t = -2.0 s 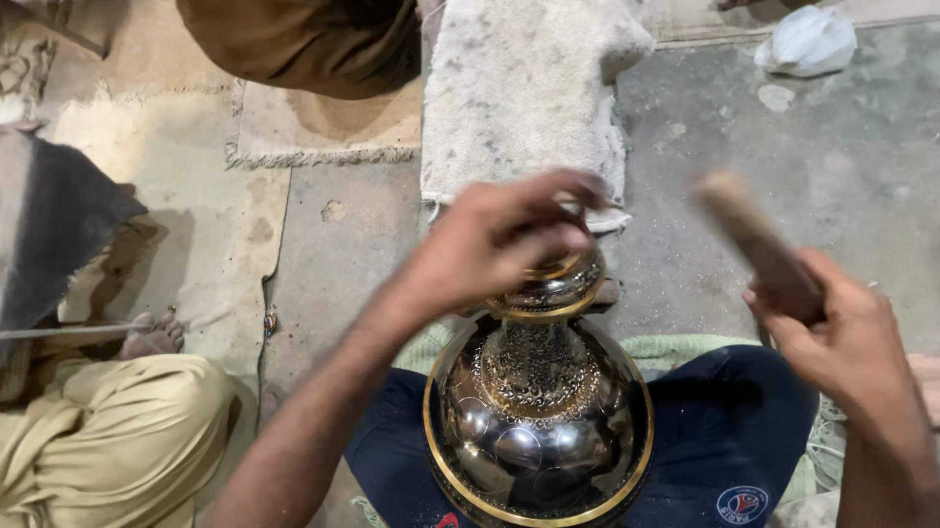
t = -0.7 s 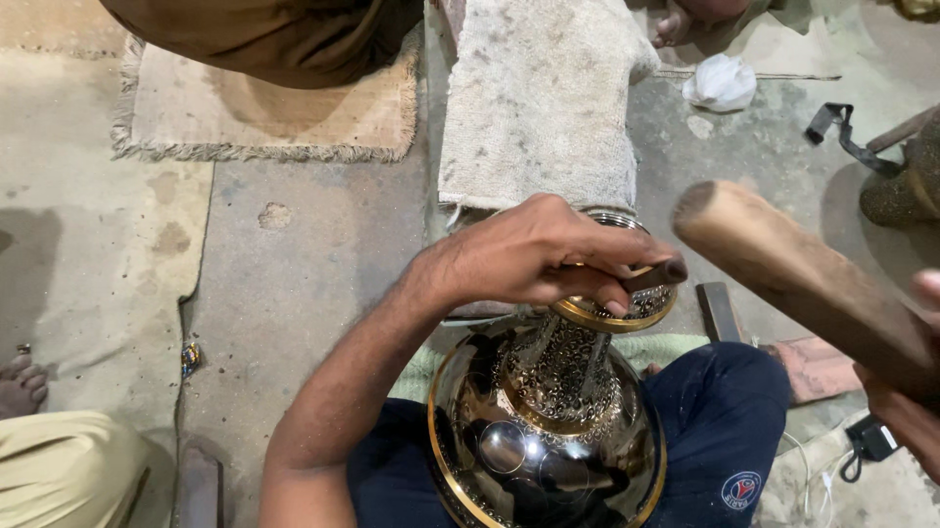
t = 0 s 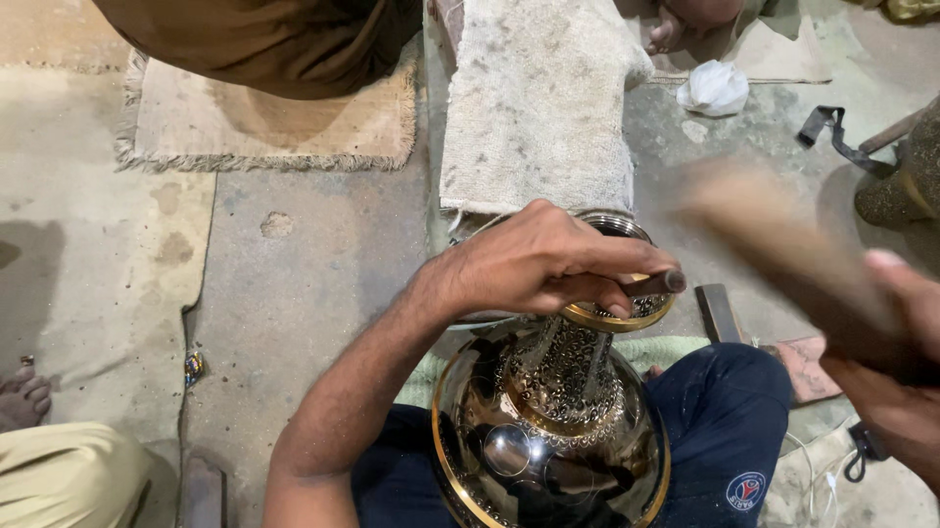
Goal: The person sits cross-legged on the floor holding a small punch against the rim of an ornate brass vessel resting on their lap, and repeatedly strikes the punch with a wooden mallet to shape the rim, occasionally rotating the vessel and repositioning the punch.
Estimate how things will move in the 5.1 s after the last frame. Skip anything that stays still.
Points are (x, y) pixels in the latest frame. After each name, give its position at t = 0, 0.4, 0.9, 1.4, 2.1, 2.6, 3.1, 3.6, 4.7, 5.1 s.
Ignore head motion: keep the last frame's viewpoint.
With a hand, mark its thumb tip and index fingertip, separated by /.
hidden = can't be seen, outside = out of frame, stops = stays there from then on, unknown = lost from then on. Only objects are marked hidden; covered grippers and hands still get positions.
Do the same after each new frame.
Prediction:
small metal punch: (652, 285) (651, 298) (628, 300) (667, 301) (638, 294) (638, 301) (640, 310) hidden (648, 309) (409, 249)
wooden stick mallet: (801, 271) (828, 275) (774, 301) (875, 250) (816, 246) (884, 236) (775, 277) (715, 296) (809, 293) (819, 297)
left hand: (618, 298)/(660, 270) (624, 313)/(662, 290) (613, 322)/(649, 288) (633, 328)/(689, 286) (616, 317)/(661, 277) (612, 322)/(653, 285) (607, 340)/(640, 305) (606, 338)/(629, 319) (612, 332)/(644, 311) (430, 280)/(430, 239)
right hand: (815, 337)/(836, 279) (808, 357)/(818, 282) (820, 344)/(829, 282) (831, 356)/(856, 288) (833, 336)/(864, 273) (829, 340)/(839, 256) (819, 341)/(821, 264) (835, 343)/(827, 281) (820, 346)/(835, 315) (788, 375)/(808, 351)

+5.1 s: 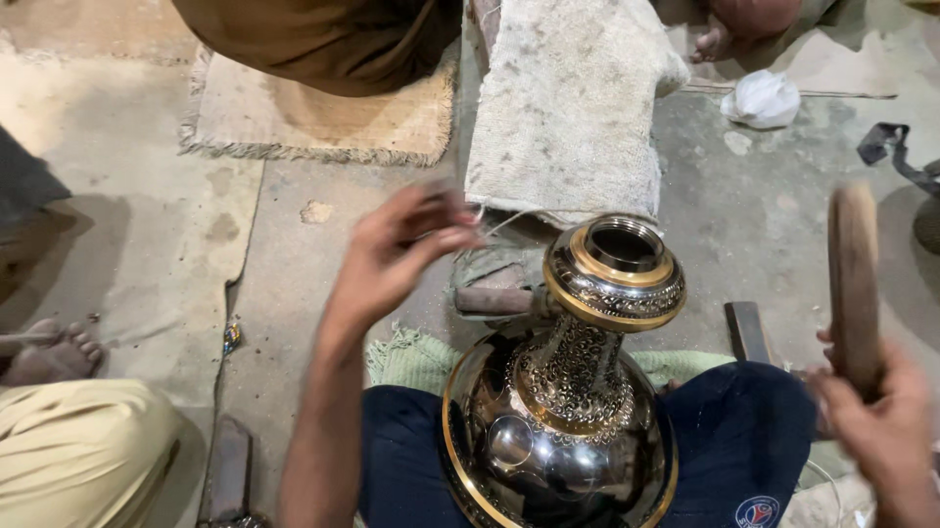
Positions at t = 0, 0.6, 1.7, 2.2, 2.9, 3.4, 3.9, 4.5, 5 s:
ornate brass vessel: (568, 393) (568, 393) (593, 415) (575, 398) (572, 398) (573, 401) (594, 427) stops
small metal punch: (436, 205) (328, 474) hidden outside outside outside (454, 364) (786, 271) (770, 281)
wooden stick mallet: (855, 293) (870, 431) (640, 64) (571, 106) (533, 113) (533, 147) (864, 307) (890, 434) (889, 370)
left hand: (454, 235)/(457, 197) (376, 464)/(333, 470) (544, 523)/(524, 523) (454, 519)/(434, 526) (508, 506)/(504, 484) (471, 495)/(482, 489) (491, 391)/(487, 342) (749, 280)/(807, 249) (738, 299)/(788, 264)
right hand: (815, 372)/(839, 349) (839, 421)/(841, 385) (655, 188)/(657, 132) (620, 222)/(619, 174) (606, 207)/(609, 160) (601, 222)/(605, 184) (822, 356)/(835, 343) (868, 426)/(852, 403) (846, 435)/(878, 388)

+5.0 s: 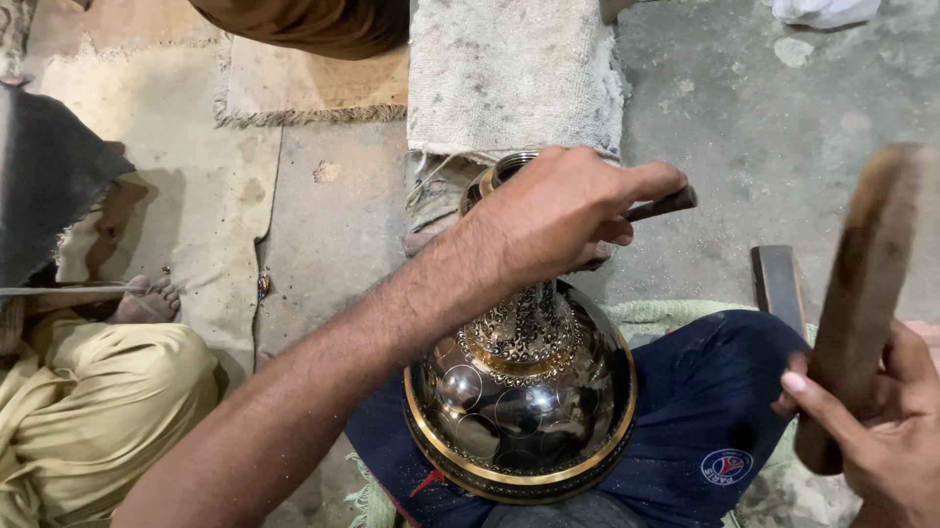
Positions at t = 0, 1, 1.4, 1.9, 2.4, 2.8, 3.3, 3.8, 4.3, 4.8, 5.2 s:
small metal punch: (660, 205) (661, 221) (664, 224) (656, 226) (659, 226) (656, 228) (635, 232) (649, 232) (645, 238) (627, 243) (610, 242)
wooden stick mallet: (859, 308) (785, 265) (814, 263) (796, 273) (809, 271) (852, 272) (823, 260) (889, 241) outside (932, 254) outside
left hand: (630, 227)/(675, 185) (626, 227)/(666, 205) (629, 241)/(672, 205) (627, 242)/(671, 205) (630, 244)/(668, 211) (626, 250)/(663, 211) (621, 249)/(662, 210) (623, 236)/(671, 217) (622, 246)/(664, 224) (603, 262)/(645, 228) (587, 262)/(626, 232)
right hand: (799, 378)/(847, 329) (792, 330)/(825, 274) (800, 325)/(826, 303) (800, 338)/(828, 304) (813, 323)/(839, 304) (838, 326)/(858, 312) (861, 308)/(883, 280) (878, 311)/(898, 279) (915, 314)/(932, 318) (916, 318)/(924, 264) (912, 320)/(922, 263)

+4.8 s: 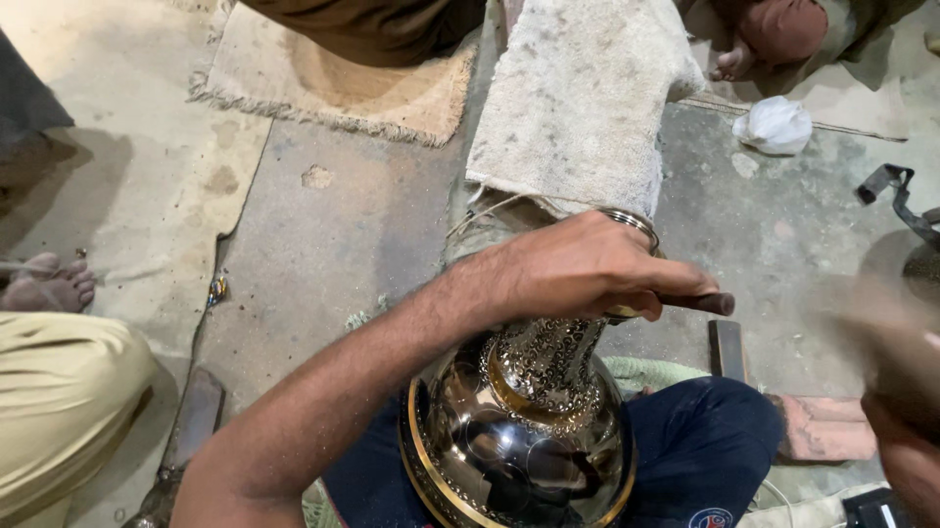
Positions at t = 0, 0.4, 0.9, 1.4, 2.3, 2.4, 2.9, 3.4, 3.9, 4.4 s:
small metal punch: (698, 301) (683, 297) (670, 296) (654, 295) (647, 289) (645, 291) (628, 286) (613, 281) (598, 277) hidden
wooden stick mallet: (889, 345) (930, 332) (849, 351) (812, 346) (865, 335) (893, 345) (754, 339) (731, 317) (807, 315) (712, 296)
left hand: (665, 315)/(721, 290) (652, 313)/(707, 290) (639, 315)/(691, 287) (631, 313)/(682, 281) (609, 308)/(661, 274) (604, 306)/(660, 275) (597, 285)/(643, 273) (590, 290)/(599, 282) (576, 283)/(603, 274) (563, 273)/(589, 277)
right hand: (872, 396)/(883, 352) (870, 397)/(883, 351) (867, 395)/(880, 348) (867, 396)/(881, 346) (864, 392)/(877, 341) (863, 392)/(876, 340) (857, 387)/(867, 333) (842, 371)/(847, 314) (846, 368)/(839, 287) (832, 350)/(808, 278)

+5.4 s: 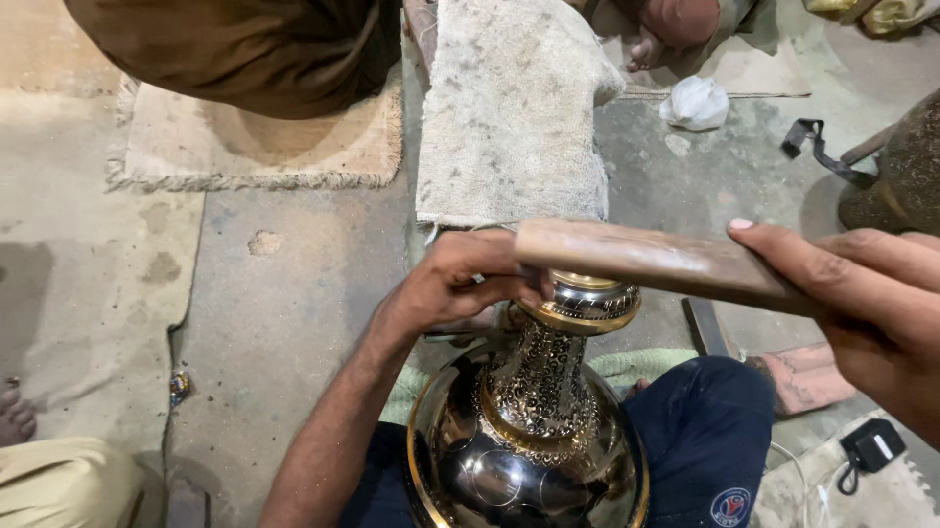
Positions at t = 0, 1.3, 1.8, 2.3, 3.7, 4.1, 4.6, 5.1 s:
small metal punch: hidden (615, 238) (610, 244) (608, 240) (604, 248) (602, 252) stops
wooden stick mallet: (676, 265) (713, 263) (655, 236) (690, 211) (629, 248) (644, 247) (636, 249) (658, 231)
left hand: (530, 285)/(544, 279) (613, 272)/(620, 218) (611, 274)/(613, 228) (609, 274)/(608, 219) (600, 282)/(600, 237) (591, 290)/(601, 241) (588, 290)/(597, 243) (588, 292)/(596, 252)
right hand: (822, 297)/(755, 225) (706, 317)/(695, 310) (681, 288)/(682, 271) (694, 279)/(697, 267) (683, 288)/(675, 267) (686, 284)/(682, 262) (683, 289)/(678, 268) (681, 290)/(674, 271)

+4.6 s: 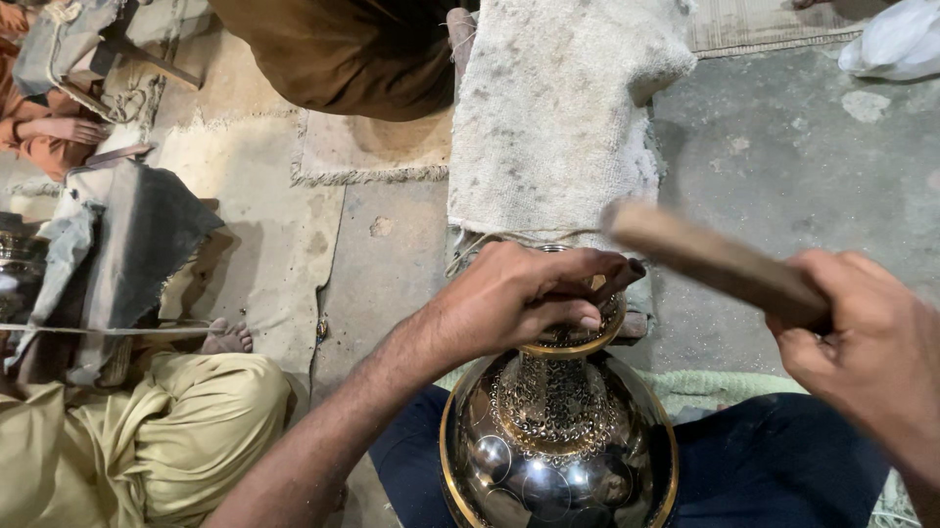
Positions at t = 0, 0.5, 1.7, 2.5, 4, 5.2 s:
wooden stick mallet: (720, 265) (746, 248) (741, 261) (805, 250) (820, 285) (849, 260)
left hand: (597, 319)/(620, 269) (594, 321)/(616, 279) (578, 314)/(607, 277) (574, 314)/(617, 269) (573, 311)/(619, 278) (571, 304)/(617, 270)
right hand: (779, 320)/(775, 293) (768, 322)/(762, 298) (781, 342)/(778, 258) (777, 332)/(788, 269) (830, 353)/(857, 264) (810, 337)/(830, 265)

